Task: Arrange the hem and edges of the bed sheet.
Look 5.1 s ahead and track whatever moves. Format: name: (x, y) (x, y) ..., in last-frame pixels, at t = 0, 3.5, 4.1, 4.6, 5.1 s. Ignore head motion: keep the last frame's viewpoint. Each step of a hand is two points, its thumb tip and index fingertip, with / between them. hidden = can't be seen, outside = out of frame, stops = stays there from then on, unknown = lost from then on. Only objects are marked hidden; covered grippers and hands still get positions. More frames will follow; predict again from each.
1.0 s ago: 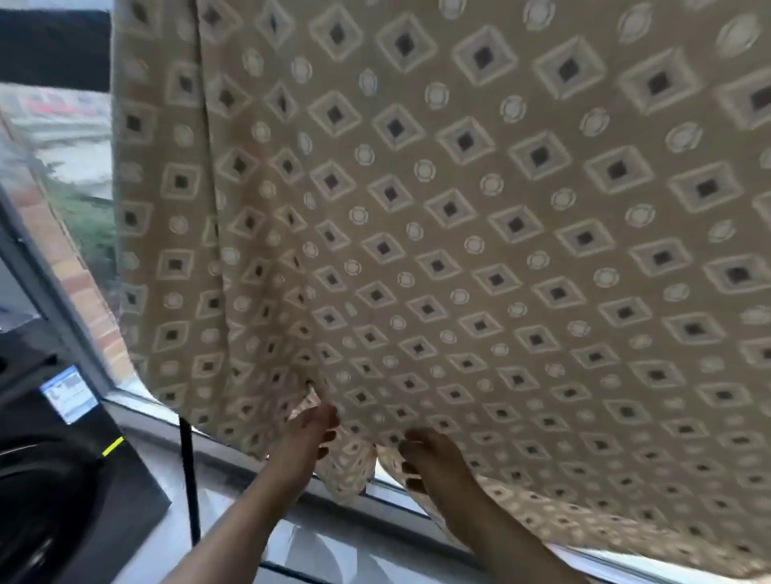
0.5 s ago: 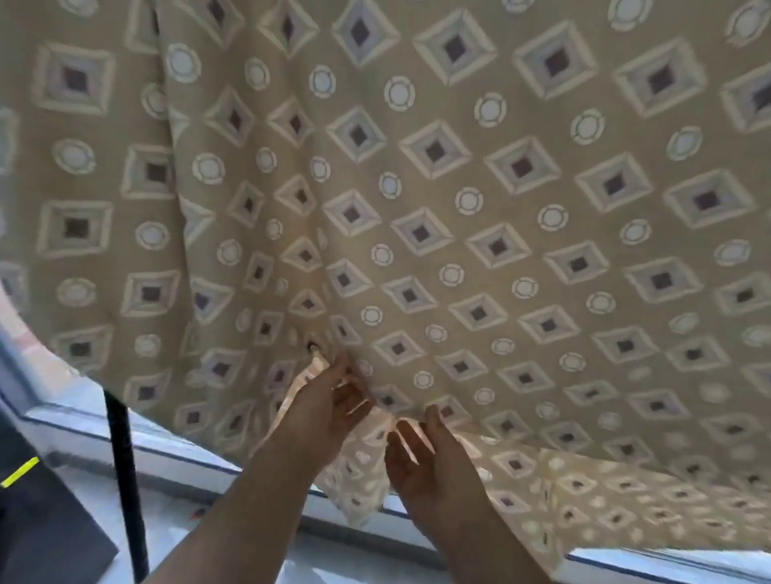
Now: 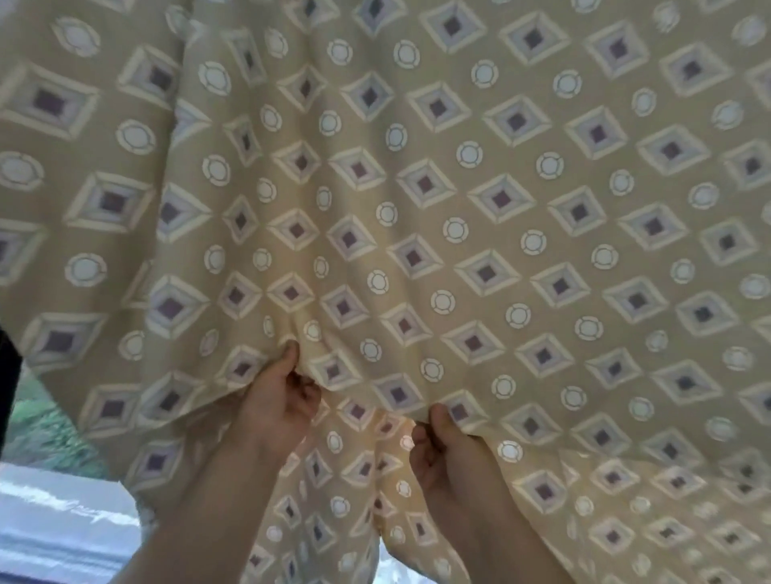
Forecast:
tan diamond-patterned bed sheet: (446, 229) hidden hidden outside outside

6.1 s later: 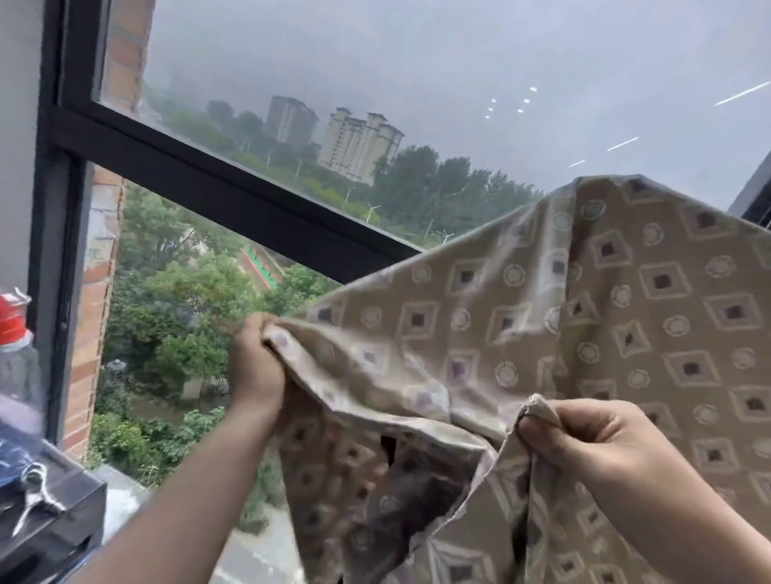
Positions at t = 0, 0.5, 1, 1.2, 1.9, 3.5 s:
tan diamond-patterned bed sheet: (602, 349) (497, 347) (519, 397) (526, 405) (471, 489) outside
left hand: (277, 320)/(291, 334) (204, 240)/(212, 268) (366, 443)/(366, 482) (362, 447)/(366, 458) (327, 516)/(332, 498) outside
right hand: (509, 413)/(523, 464) (362, 431)/(384, 465) outside outside outside/(313, 576) outside

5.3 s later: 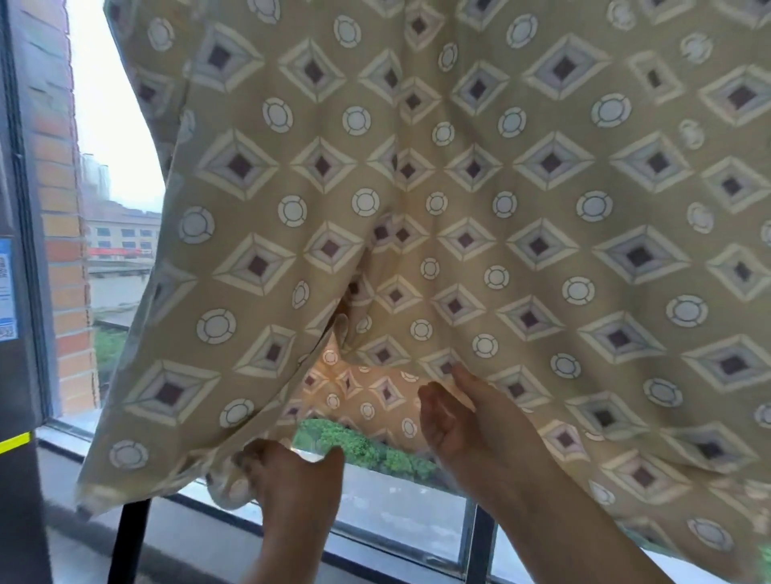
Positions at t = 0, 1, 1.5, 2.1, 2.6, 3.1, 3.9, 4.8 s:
tan diamond-patterned bed sheet: (470, 229) (452, 261) (456, 272) (515, 242) outside outside outside outside
left hand: (340, 445)/(271, 448) (271, 460)/(283, 463) (279, 462)/(283, 461) (276, 477)/(299, 477) (602, 472)/(590, 420) (739, 417)/(677, 375) (627, 423)/(616, 422) (622, 410)/(554, 357)
right hand: (439, 369)/(431, 372) (508, 462)/(501, 463) (528, 473)/(521, 478) (525, 524)/(524, 525) outside outside outside outside

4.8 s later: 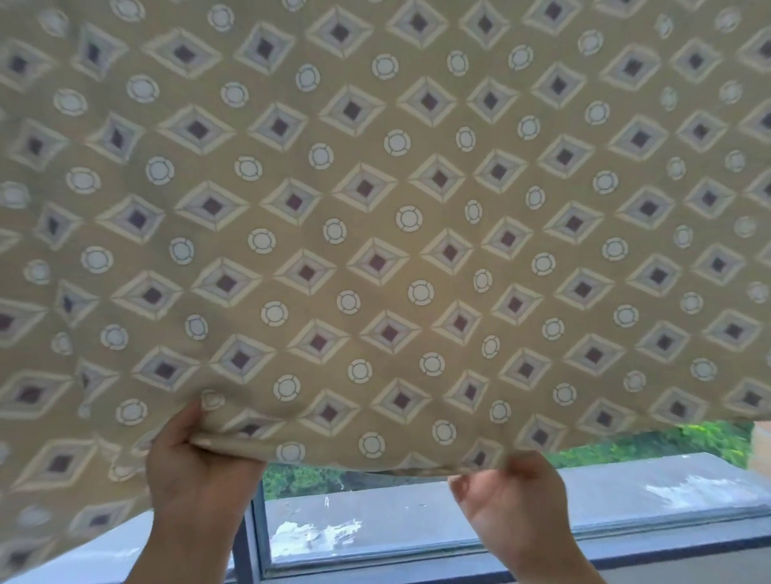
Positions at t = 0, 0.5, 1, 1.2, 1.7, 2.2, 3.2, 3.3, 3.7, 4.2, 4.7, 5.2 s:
tan diamond-patterned bed sheet: (385, 229) (369, 240) (381, 256) (370, 259) (340, 265) (336, 265) (329, 275) (324, 277) (296, 250) (255, 257) (251, 280) (259, 267)
left hand: (209, 400)/(223, 360) (234, 428)/(240, 387) (247, 460)/(233, 429) (230, 477)/(226, 394) (299, 479)/(282, 409) (284, 434)/(262, 396) (280, 477)/(264, 433) (279, 474)/(266, 433) (286, 500)/(278, 440) (268, 451)/(291, 482) (280, 487)/(301, 516) (202, 439)/(213, 416)
right hand: (491, 446)/(475, 417) (482, 475)/(466, 437) (463, 461)/(455, 436) (465, 461)/(456, 435) (452, 475)/(446, 423) (462, 443)/(441, 404) (381, 531)/(406, 526) (345, 537)/(325, 446) (308, 390)/(305, 388) (235, 334)/(297, 350) (241, 374)/(296, 389) (311, 431)/(325, 427)

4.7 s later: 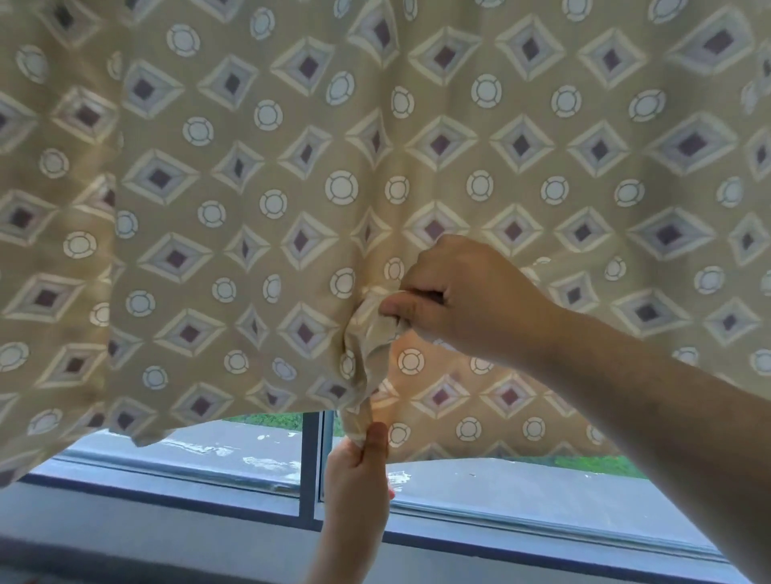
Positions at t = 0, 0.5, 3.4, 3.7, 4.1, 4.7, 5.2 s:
tan diamond-patterned bed sheet: (385, 205) (391, 194) hidden hidden outside outside outside
left hand: (373, 418)/(392, 451) (317, 355)/(322, 337) unknown
right hand: (378, 294)/(426, 321) (423, 369)/(426, 371) unknown

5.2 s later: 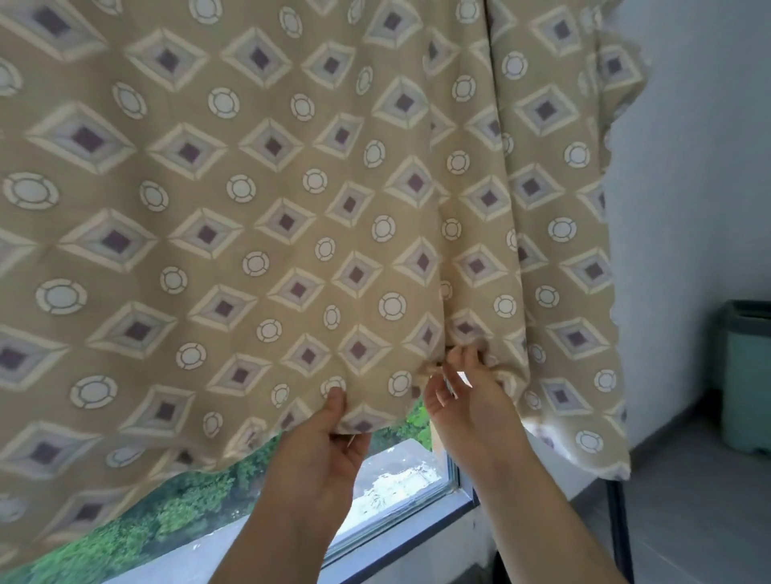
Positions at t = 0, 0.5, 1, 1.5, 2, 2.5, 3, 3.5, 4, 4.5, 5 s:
tan diamond-patterned bed sheet: (289, 229) (307, 229) (305, 231) (281, 268) (281, 268) (281, 268) outside outside outside outside outside
left hand: (345, 385)/(351, 379) (319, 388)/(316, 373) (326, 387)/(322, 385) (367, 368)/(398, 429) outside outside outside outside outside outside outside
right hand: (459, 344)/(451, 345) (483, 369)/(472, 388) (507, 400)/(491, 409) (436, 360)/(413, 393) outside outside outside outside outside outside outside

